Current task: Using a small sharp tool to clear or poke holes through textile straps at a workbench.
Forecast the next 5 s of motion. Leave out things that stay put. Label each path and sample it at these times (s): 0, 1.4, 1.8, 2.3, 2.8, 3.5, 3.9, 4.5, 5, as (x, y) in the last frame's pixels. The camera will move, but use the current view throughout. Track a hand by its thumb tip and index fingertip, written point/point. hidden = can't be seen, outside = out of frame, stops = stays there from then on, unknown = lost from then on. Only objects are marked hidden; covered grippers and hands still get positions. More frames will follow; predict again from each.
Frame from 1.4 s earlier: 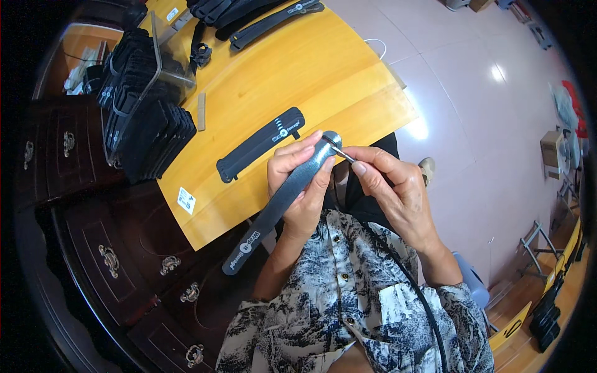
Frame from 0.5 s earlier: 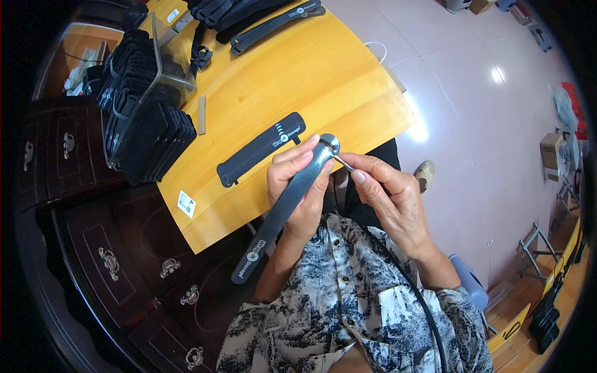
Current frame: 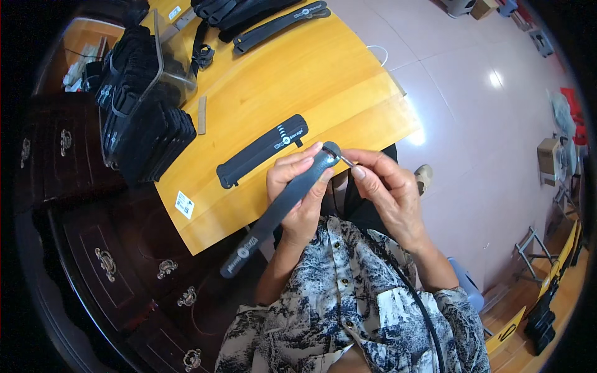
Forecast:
small stack of black straps: (280, 210) (297, 105) (289, 127) (302, 88) (317, 123) (291, 153) (262, 141) (248, 146) (272, 125)
small sharp metal tool: (349, 162) (350, 149) (349, 135) (337, 151) (371, 125) (467, 24) (399, 22) (269, 59) (274, 119)
single black strap: hidden hidden hidden hidden hidden (429, 38) (319, 31) (310, 40) (300, 45)
left hand: (330, 171)/(307, 162) (352, 155)/(355, 148) (348, 164)/(352, 181) (319, 151)/(338, 152) (337, 157)/(355, 167) (295, 233)/(311, 241) (275, 207)/(293, 212) (262, 201)/(281, 206) (289, 191)/(312, 189)
right hand: (358, 171)/(347, 153) (365, 158)/(358, 149) (364, 145)/(358, 133) (345, 166)/(345, 146) (344, 140)/(344, 139) (448, 19)/(454, 30) (331, 37)/(344, 39) (273, 63)/(284, 57) (265, 134)/(277, 148)

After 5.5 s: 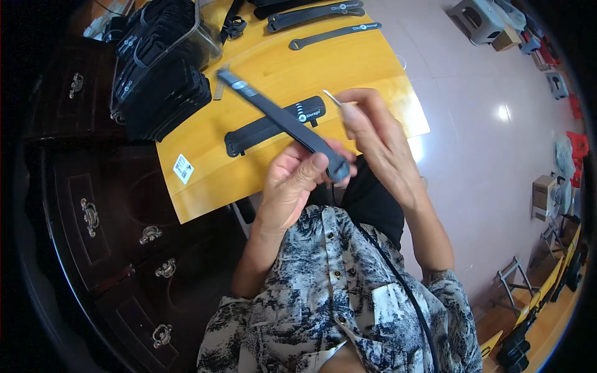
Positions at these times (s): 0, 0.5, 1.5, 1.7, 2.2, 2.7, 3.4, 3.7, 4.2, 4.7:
small stack of black straps: (283, 120) (263, 143) (258, 162) (263, 166) (270, 162) (277, 166) (280, 167) (285, 179) (276, 170) (278, 171)
small sharp metal tool: (337, 103) (344, 156) (335, 147) (335, 139) (336, 133) (341, 129) (343, 122) (387, 101) (343, 142) (343, 144)
left hand: (321, 156)/(339, 149) (312, 139)/(314, 113) (310, 141)/(299, 117) (313, 138)/(299, 118) (305, 134)/(292, 121) (305, 130)/(303, 125) (321, 135)/(324, 130) (317, 142)/(322, 136) (306, 133)/(312, 125) (309, 135)/(314, 125)
right hand: (342, 117)/(338, 122) (359, 167)/(351, 153) (348, 160)/(338, 144) (348, 154)/(340, 136) (348, 145)/(342, 129) (351, 146)/(348, 129) (362, 143)/(356, 116) (399, 113)/(386, 101) (354, 154)/(348, 137) (355, 156)/(347, 138)

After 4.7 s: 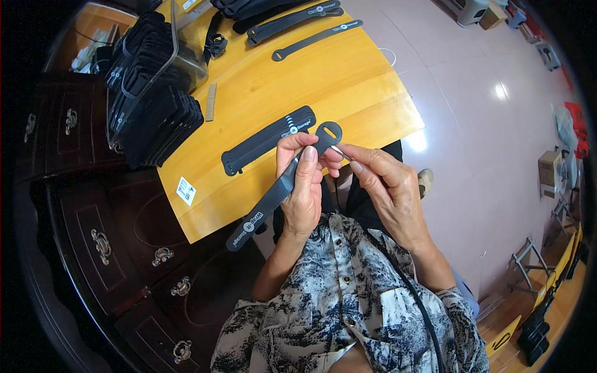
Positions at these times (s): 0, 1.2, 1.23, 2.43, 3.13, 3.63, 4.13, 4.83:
small stack of black straps: (280, 189) (306, 178) (308, 179) (303, 155) (287, 171) (296, 170) (295, 175) (300, 140)
small sharp metal tool: (343, 155) (356, 140) (357, 141) hidden (372, 157) (367, 152) (366, 158) (373, 152)
left hand: (307, 149)/(312, 138) (334, 139)/(346, 138) (335, 139)/(348, 140) (342, 148)/(349, 164) (354, 148)/(355, 136) (336, 134)/(340, 122) (345, 149)/(361, 143) (367, 161)/(363, 152)
right hand: (357, 166)/(347, 147) (369, 162)/(364, 137) (369, 161)/(364, 137) (381, 160)/(369, 133) (380, 163)/(381, 140) (373, 163)/(374, 150) (381, 168)/(374, 141) (385, 170)/(383, 153)

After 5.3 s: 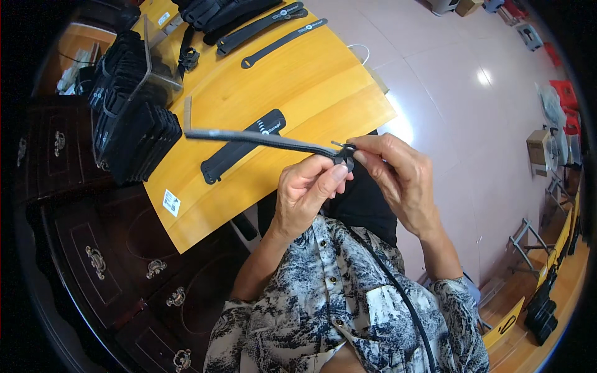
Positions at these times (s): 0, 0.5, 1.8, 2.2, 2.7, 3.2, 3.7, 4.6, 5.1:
small stack of black straps: (271, 141) (281, 119) (261, 125) (259, 123) (254, 123) (248, 124) (243, 140) (282, 116) (283, 116)
small sharp metal tool: (344, 146) (342, 153) (324, 163) (323, 165) (325, 168) (326, 166) (331, 163) (342, 156) (351, 151)
left hand: (337, 170)/(343, 174) (330, 154)/(343, 153) (304, 151)/(319, 160) (305, 152)/(318, 161) (305, 152)/(317, 158) (306, 153)/(318, 157) (308, 156)/(315, 156) (325, 147)/(311, 130) (323, 138)/(325, 126)
right hand: (361, 162)/(358, 147) (356, 166)/(351, 148) (341, 174)/(329, 159) (339, 175)/(326, 158) (341, 175)/(325, 162) (340, 170)/(323, 158) (343, 170)/(326, 156) (355, 163)/(341, 149) (364, 157)/(350, 144)

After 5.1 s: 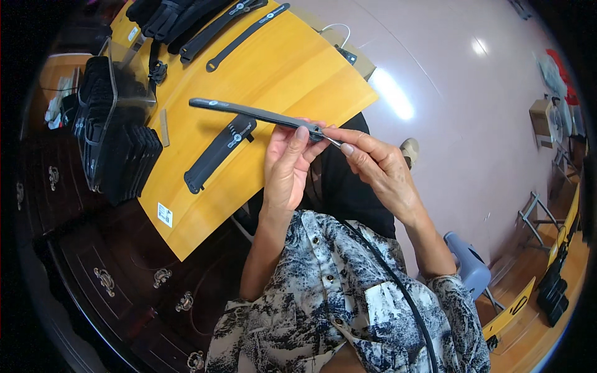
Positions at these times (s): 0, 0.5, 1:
left hand: (303, 131)/(306, 117) (318, 129)/(319, 116) (320, 129)/(320, 118)
right hand: (349, 147)/(332, 134) (356, 141)/(345, 140) (356, 141)/(345, 147)

